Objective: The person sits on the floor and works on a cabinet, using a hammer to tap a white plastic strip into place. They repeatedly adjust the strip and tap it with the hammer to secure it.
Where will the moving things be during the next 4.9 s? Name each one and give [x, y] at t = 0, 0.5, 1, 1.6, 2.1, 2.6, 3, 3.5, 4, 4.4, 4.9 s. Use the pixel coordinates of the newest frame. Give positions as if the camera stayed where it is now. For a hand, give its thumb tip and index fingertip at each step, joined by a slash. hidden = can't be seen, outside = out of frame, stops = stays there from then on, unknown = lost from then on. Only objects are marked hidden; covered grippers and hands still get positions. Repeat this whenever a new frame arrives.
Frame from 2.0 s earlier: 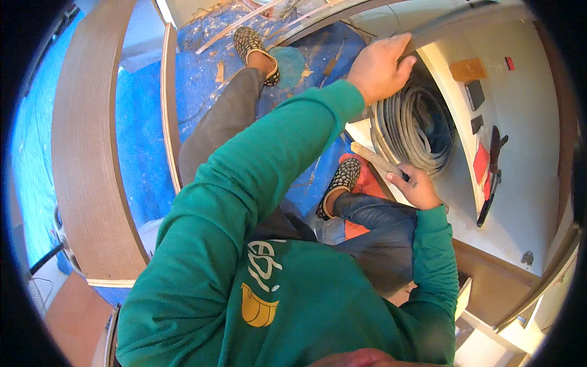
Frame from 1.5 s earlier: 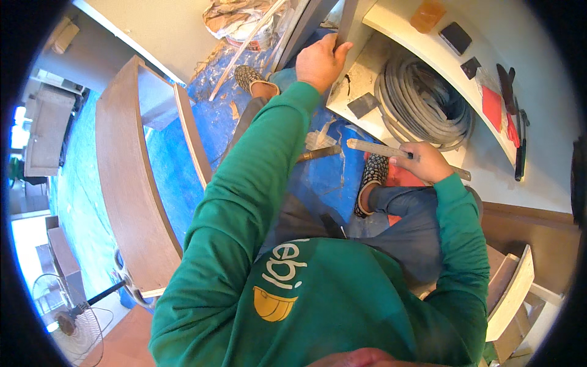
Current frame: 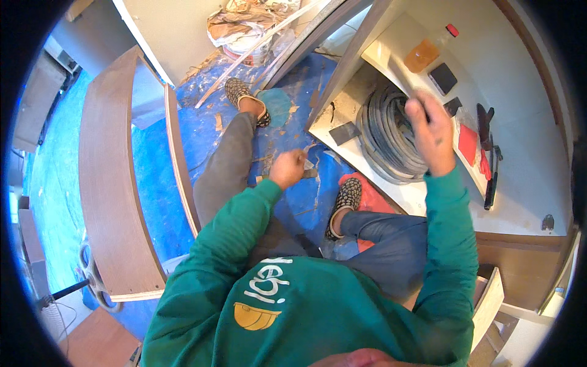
long flat metal file: [417, 95] [464, 8] [398, 58] [371, 117] [399, 43] [399, 48] [376, 110] [371, 119] [445, 43] outside [430, 43]
right hand: [405, 103]/[413, 92] outside [390, 60]/[398, 57] [353, 113]/[365, 110] [385, 49]/[396, 48] [385, 55]/[396, 55] [350, 109]/[364, 106] [359, 121]/[359, 109] [426, 29]/[428, 16] outside [429, 47]/[424, 30]

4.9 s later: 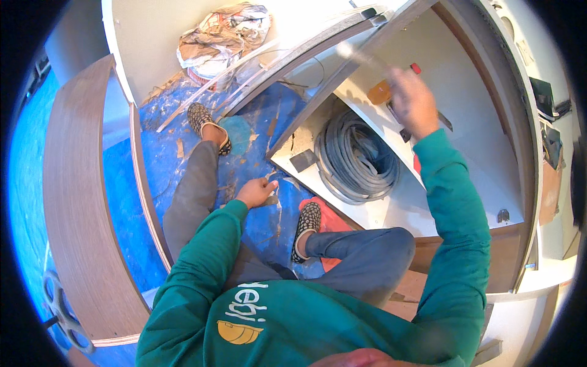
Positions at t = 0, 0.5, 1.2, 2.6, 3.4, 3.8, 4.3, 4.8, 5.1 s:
long flat metal file: [396, 83] [380, 111] [371, 119] [377, 202] [378, 202] [377, 203] stops
left hand: [277, 184]/[266, 190] [276, 184]/[266, 190] [276, 185]/[267, 190] outside [360, 44]/[354, 9] [388, 21]/outside [362, 40]/[347, 18] [307, 108]/[293, 84] [279, 143]/[265, 129]
right hand: [396, 86]/[393, 71] [375, 106]/[373, 90] [360, 121]/[358, 104] [374, 202]/[373, 208] stops

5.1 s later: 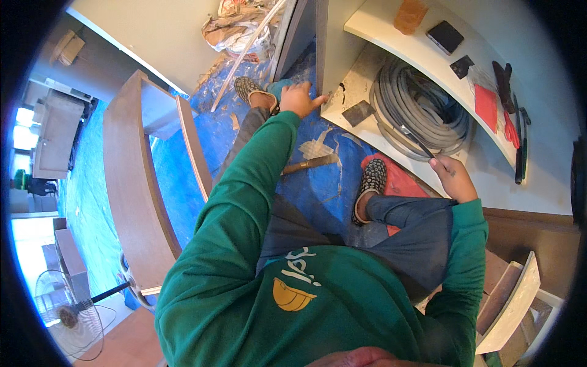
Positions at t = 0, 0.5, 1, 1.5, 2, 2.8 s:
long flat metal file: [433, 158] [427, 156] [427, 150] [388, 136] [340, 103] [338, 114]
left hand: [324, 99]/[308, 87] [325, 120]/[320, 121] [325, 110]/[320, 112] [343, 150]/[332, 151] [319, 94]/[325, 102] [318, 104]/[322, 111]
right hand: [432, 160]/[435, 168] [426, 158]/[429, 165] [426, 152]/[435, 164] [380, 139]/[383, 125] [336, 109]/[343, 98] [340, 114]/[355, 116]

